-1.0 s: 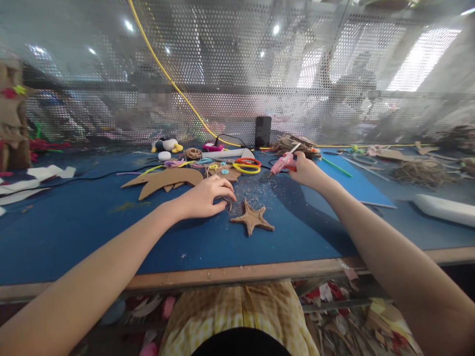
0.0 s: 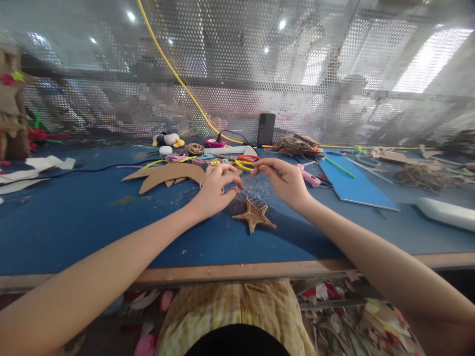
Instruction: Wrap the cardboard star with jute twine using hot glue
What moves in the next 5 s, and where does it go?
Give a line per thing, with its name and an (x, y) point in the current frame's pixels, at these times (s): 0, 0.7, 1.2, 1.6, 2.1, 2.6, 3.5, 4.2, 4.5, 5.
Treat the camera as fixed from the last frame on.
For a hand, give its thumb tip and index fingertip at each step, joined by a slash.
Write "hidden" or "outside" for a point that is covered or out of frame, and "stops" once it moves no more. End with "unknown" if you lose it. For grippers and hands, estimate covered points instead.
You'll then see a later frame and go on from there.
length of jute twine: (247, 180) (247, 190) (249, 193) (250, 189) (251, 179) (245, 184) (248, 194) (250, 196) (248, 208) (248, 215)
left hand: (236, 188)/(242, 188) (241, 207)/(243, 206) (249, 196)/(248, 197) (244, 195)/(243, 196) (227, 183)/(226, 187) (220, 176)/(225, 171) (251, 195)/(249, 195) (249, 195)/(251, 198) (242, 215)/(245, 212) (242, 219)/(243, 218)
right hand: (261, 167)/(252, 166) (256, 179)/(252, 180) (252, 196)/(251, 188) (258, 190)/(255, 191) (279, 162)/(275, 163) unknown

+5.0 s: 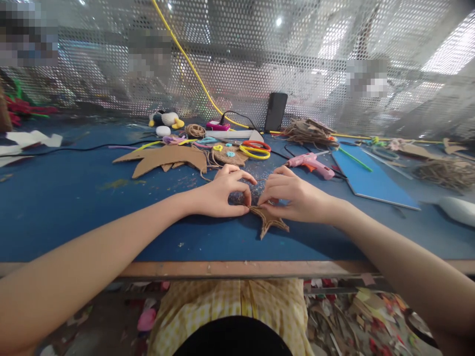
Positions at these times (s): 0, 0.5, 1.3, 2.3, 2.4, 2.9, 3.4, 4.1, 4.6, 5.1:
length of jute twine: (253, 207) (253, 207) (257, 206) (262, 200) stops
left hand: (245, 210)/(246, 209) (246, 210)/(246, 208) (250, 209)/(252, 210) (252, 210)/(256, 212) (252, 209)/(257, 209) (254, 211)/(257, 209) (254, 212)/(259, 206) (250, 208)/(258, 208) (250, 207)/(261, 213) (251, 208)/(255, 210)
right hand: (261, 207)/(261, 210) (262, 207)/(260, 212) (266, 208)/(264, 212) (273, 202)/(273, 201) (273, 203)/(274, 201) (277, 201)/(276, 205) (272, 202)/(272, 203) (280, 201)/(276, 203) (279, 201)/(278, 204) (276, 204)/(272, 205)

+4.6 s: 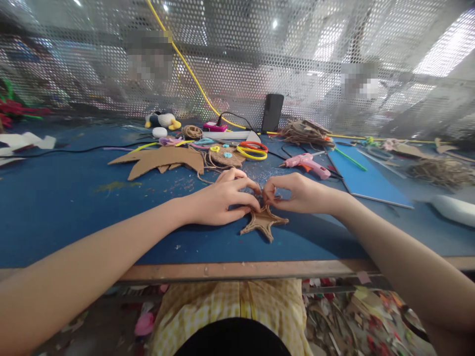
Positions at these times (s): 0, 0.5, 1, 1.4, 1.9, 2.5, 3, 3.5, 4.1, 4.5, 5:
length of jute twine: (261, 201) (260, 200) (262, 196) (261, 194) (257, 190) (255, 190) (253, 188) (248, 185) (244, 187) (242, 190) (253, 180)
left hand: (248, 208)/(259, 213) (248, 209)/(253, 210) (248, 216)/(249, 212) (250, 216)/(260, 208) (254, 219)/(261, 209) (255, 190)/(248, 193) (247, 190)/(245, 188) (245, 183)/(239, 186) (238, 185)/(238, 185) (239, 175)/(240, 177) (243, 178)/(242, 185)
right hand: (276, 202)/(275, 204) (273, 204)/(270, 205) (269, 192)/(280, 201) (264, 190)/(289, 201) (255, 185)/(254, 190) (250, 200)/(253, 198) (254, 193)/(264, 192) (258, 185)/(280, 202) (254, 203)/(254, 201) (253, 204)/(254, 201) (262, 198)/(265, 211)

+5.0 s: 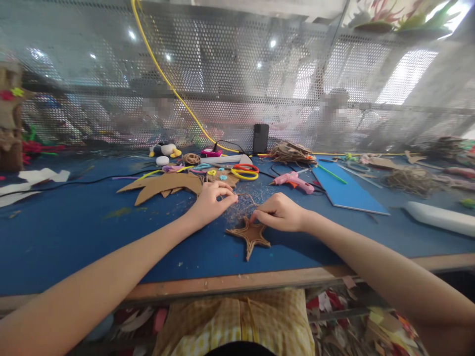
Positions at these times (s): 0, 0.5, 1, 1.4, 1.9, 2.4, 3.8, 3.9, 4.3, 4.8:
length of jute twine: (246, 199) (248, 204) (239, 201) stops
scissors with red and yellow handles: (242, 171) (242, 171) (242, 171) (242, 171) (239, 171) (239, 164) (285, 209) stops
left hand: (237, 197)/(237, 203) (247, 215)/(247, 213) (238, 194)/(237, 196) (240, 197)/(238, 197) (237, 198)/(234, 198) (236, 196)/(233, 198) (240, 192)/(236, 197) stops
right hand: (254, 215)/(258, 227) (251, 218)/(260, 229) (250, 217)/(249, 221) (258, 189)/(273, 203) (238, 176)/(240, 170) (239, 169)/(244, 164) (292, 209)/(291, 203) (293, 210)/(292, 205) (291, 211)/(294, 205) (289, 209)/(297, 208)

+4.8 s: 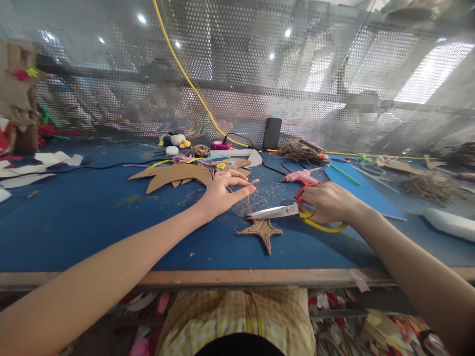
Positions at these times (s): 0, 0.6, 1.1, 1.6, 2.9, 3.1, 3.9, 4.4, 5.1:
twine-edged cardboard star: (262, 229) (262, 229) (262, 229) (263, 228) (264, 225) (269, 212) (265, 209) (259, 190) (269, 213)
length of jute twine: (249, 198) (242, 187) (214, 177) (214, 177) (214, 177) (214, 177) (214, 177) (223, 184) (236, 194)
scissors with red and yellow handles: (297, 210) (296, 208) (300, 193) (299, 189) (299, 185) (297, 182) (258, 159) (261, 165) (261, 165)
left hand: (253, 189)/(250, 192) (245, 180)/(241, 182) (252, 213)/(253, 216) (252, 219)/(253, 221) (246, 233)/(252, 216) (252, 223)/(254, 204) (252, 218)/(255, 197) (251, 202)/(246, 183) (226, 178)/(231, 184)
right hand: (300, 207)/(308, 207) (302, 207)/(304, 206) (302, 195)/(309, 195) (303, 192)/(310, 192) (300, 189)/(309, 190) (296, 186)/(307, 187) (260, 164)/(265, 159) (265, 155)/(260, 176) (267, 194)/(283, 207)

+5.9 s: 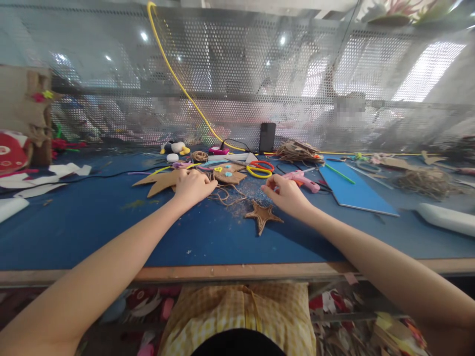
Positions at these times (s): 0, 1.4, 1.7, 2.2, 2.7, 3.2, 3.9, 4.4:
length of jute twine: (225, 196) (228, 193) (236, 193) (238, 195) (236, 192) (233, 193) (239, 200) (242, 196)
left hand: (215, 182)/(211, 190) (223, 173)/(224, 172) (245, 187)/(243, 167) (245, 187)/(246, 183) (237, 176)/(241, 178) (231, 171)/(235, 173) (240, 193)/(240, 198) (236, 194)/(237, 201)
right hand: (262, 188)/(266, 190) (259, 186)/(240, 182) (259, 188)/(241, 182) (263, 191)/(245, 198) (261, 196)/(244, 202) (259, 202)/(245, 210) (259, 202)/(263, 202) (269, 192)/(266, 191)

